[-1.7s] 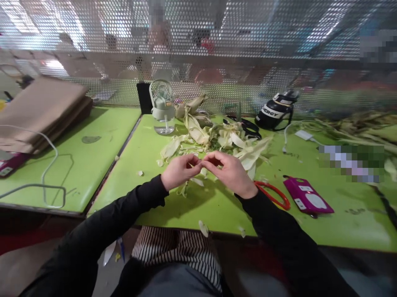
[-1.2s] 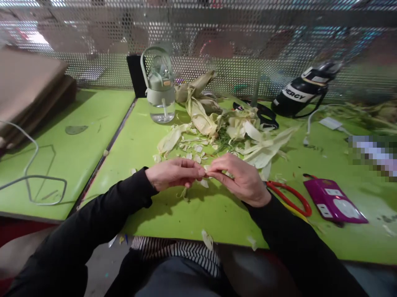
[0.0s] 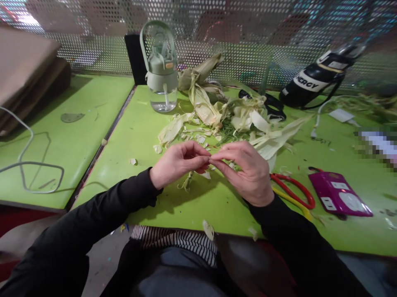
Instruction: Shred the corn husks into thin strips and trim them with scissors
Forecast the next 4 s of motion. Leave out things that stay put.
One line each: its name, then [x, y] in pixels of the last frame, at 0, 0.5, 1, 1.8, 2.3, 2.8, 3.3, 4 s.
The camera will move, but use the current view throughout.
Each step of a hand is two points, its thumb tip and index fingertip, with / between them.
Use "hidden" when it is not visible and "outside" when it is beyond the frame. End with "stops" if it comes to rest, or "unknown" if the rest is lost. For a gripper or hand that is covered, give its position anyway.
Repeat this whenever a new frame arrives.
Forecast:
left hand: [212, 159]/[207, 157] [213, 157]/[206, 152] [207, 160]/[208, 158] [202, 161]/[206, 161] [215, 155]/[208, 158] [220, 158]/[210, 161] [225, 165]/[205, 159] [211, 159]/[206, 159]
right hand: [211, 159]/[210, 157] [210, 161]/[215, 144] [208, 160]/[210, 154] [210, 163]/[209, 155] [202, 164]/[211, 152] [212, 156]/[212, 151] [213, 158]/[211, 160] [208, 160]/[212, 151]

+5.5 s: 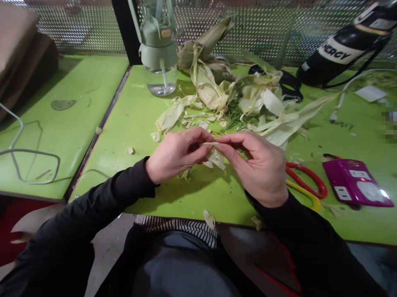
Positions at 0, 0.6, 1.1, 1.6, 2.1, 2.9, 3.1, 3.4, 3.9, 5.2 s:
scissors with red and yellow handles: [295, 177] [295, 177] [295, 177] [295, 177] [295, 177] [273, 167] [275, 167] [284, 162] [337, 148] [226, 144]
small corn husk piece: [210, 144] [210, 144] [210, 146] [204, 150] [206, 152] [200, 125] [200, 124] [194, 116] [191, 108] [193, 113]
left hand: [215, 147]/[211, 147] [212, 148]/[209, 148] [212, 148]/[208, 150] [208, 155]/[206, 158] [208, 153]/[206, 155] [203, 124]/[198, 127] [202, 123]/[200, 124] [195, 114]/[191, 116] [188, 104]/[183, 103] [193, 111]/[188, 111]
right hand: [215, 145]/[213, 141] [214, 147]/[210, 146] [214, 147]/[209, 148] [211, 151]/[208, 150] [209, 152]/[205, 149] [280, 169]/[275, 163] [283, 176]/[280, 170] [300, 171]/[297, 162] [298, 155]/[322, 149] [210, 147]/[229, 146]

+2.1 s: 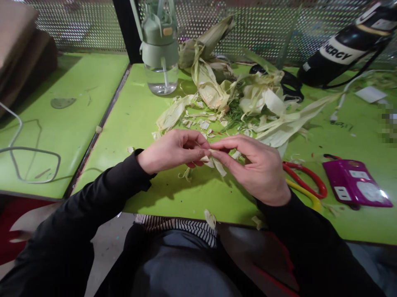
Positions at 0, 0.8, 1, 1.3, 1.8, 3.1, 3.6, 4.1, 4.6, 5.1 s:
scissors with red and yellow handles: [295, 177] [275, 167] [276, 167] [286, 163] [341, 149] [225, 144] [222, 148] [265, 160] [282, 170] [282, 170]
small corn husk piece: [208, 152] [202, 124] [201, 123] [196, 115] [193, 107] [194, 112] [194, 116] [199, 116] [218, 143] [198, 137]
left hand: [209, 153]/[208, 154] [205, 123]/[200, 126] [204, 122]/[202, 123] [197, 114]/[193, 115] [189, 103]/[185, 102] [195, 111]/[190, 111] [193, 110]/[188, 111] [199, 110]/[195, 115] [217, 148]/[214, 150] [197, 140]/[194, 144]
right hand: [210, 152]/[206, 149] [281, 169]/[276, 162] [284, 176]/[281, 170] [301, 171]/[298, 162] [300, 155]/[323, 149] [211, 147]/[230, 146] [211, 149]/[236, 158] [258, 161]/[283, 168] [215, 145]/[216, 141] [199, 161]/[201, 151]

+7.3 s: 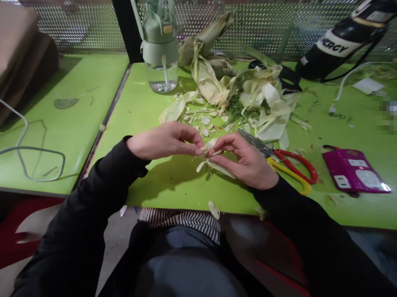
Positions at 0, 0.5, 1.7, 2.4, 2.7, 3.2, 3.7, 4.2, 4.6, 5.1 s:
knotted bunch of thin corn husk strips: [207, 157] [209, 157] [214, 140] [212, 142] [213, 142] [214, 142] [217, 144] [216, 144] [220, 141] [222, 143]
left hand: [204, 152]/[202, 153] [210, 160]/[207, 160] [214, 138]/[209, 137] [210, 143]/[209, 140] [211, 144]/[204, 141] [205, 141]/[206, 142] [201, 148]/[205, 149] [211, 140]/[208, 137] [216, 144]/[211, 141] [213, 145]/[219, 143]
right hand: [209, 158]/[214, 149] [213, 152]/[209, 146] [218, 145]/[216, 142] [211, 146]/[212, 146] [211, 148]/[211, 146] [209, 146]/[211, 147] [207, 152]/[208, 146] [215, 147]/[218, 141] [220, 143]/[223, 137] [218, 148]/[222, 139]

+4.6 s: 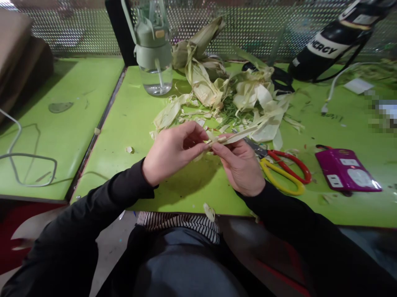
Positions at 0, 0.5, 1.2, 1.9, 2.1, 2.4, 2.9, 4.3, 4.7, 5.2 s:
knotted bunch of thin corn husk strips: [214, 142] [216, 144] [216, 142] [221, 141] [213, 140] [212, 148] [212, 151] [220, 140] [215, 148] [209, 155]
left hand: [208, 146]/[204, 143] [206, 147]/[212, 145] [210, 148]/[214, 133] [224, 137]/[216, 140] [217, 131]/[210, 138] [220, 137]/[211, 142] [223, 147]/[210, 147] [228, 144]/[220, 137] [224, 150]/[210, 145] [223, 155]/[211, 154]
right hand: [212, 145]/[216, 139] [210, 150]/[215, 141] [211, 146]/[214, 141] [213, 146]/[212, 139] [229, 132]/[235, 119] [215, 146]/[217, 139] [213, 146]/[218, 149] [221, 142]/[227, 143] [216, 145]/[220, 143] [219, 157]/[210, 155]

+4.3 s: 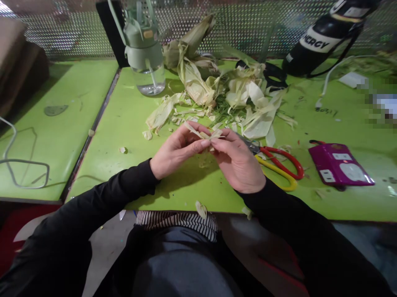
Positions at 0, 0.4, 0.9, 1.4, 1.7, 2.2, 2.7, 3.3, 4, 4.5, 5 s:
knotted bunch of thin corn husk strips: [208, 137] [204, 145] [198, 152] [201, 150] [200, 149] [195, 147] [194, 148] [195, 145] [195, 149] [196, 150] [192, 165]
left hand: [214, 140]/[208, 134] [211, 146]/[200, 142] [210, 152]/[200, 151] [211, 154]/[204, 159] [207, 154]/[201, 161] [203, 153]/[199, 143] [201, 162]/[198, 150] [203, 152]/[197, 147] [197, 160]/[198, 148] [208, 155]/[197, 151] [199, 170]/[192, 174]
right hand: [210, 139]/[216, 139] [206, 143]/[210, 140] [208, 154]/[199, 152] [208, 148]/[204, 147] [208, 150]/[204, 152] [202, 153]/[201, 154] [201, 154]/[200, 157] [208, 144]/[201, 141] [204, 154]/[205, 156] [202, 152]/[204, 154] [202, 170]/[196, 171]

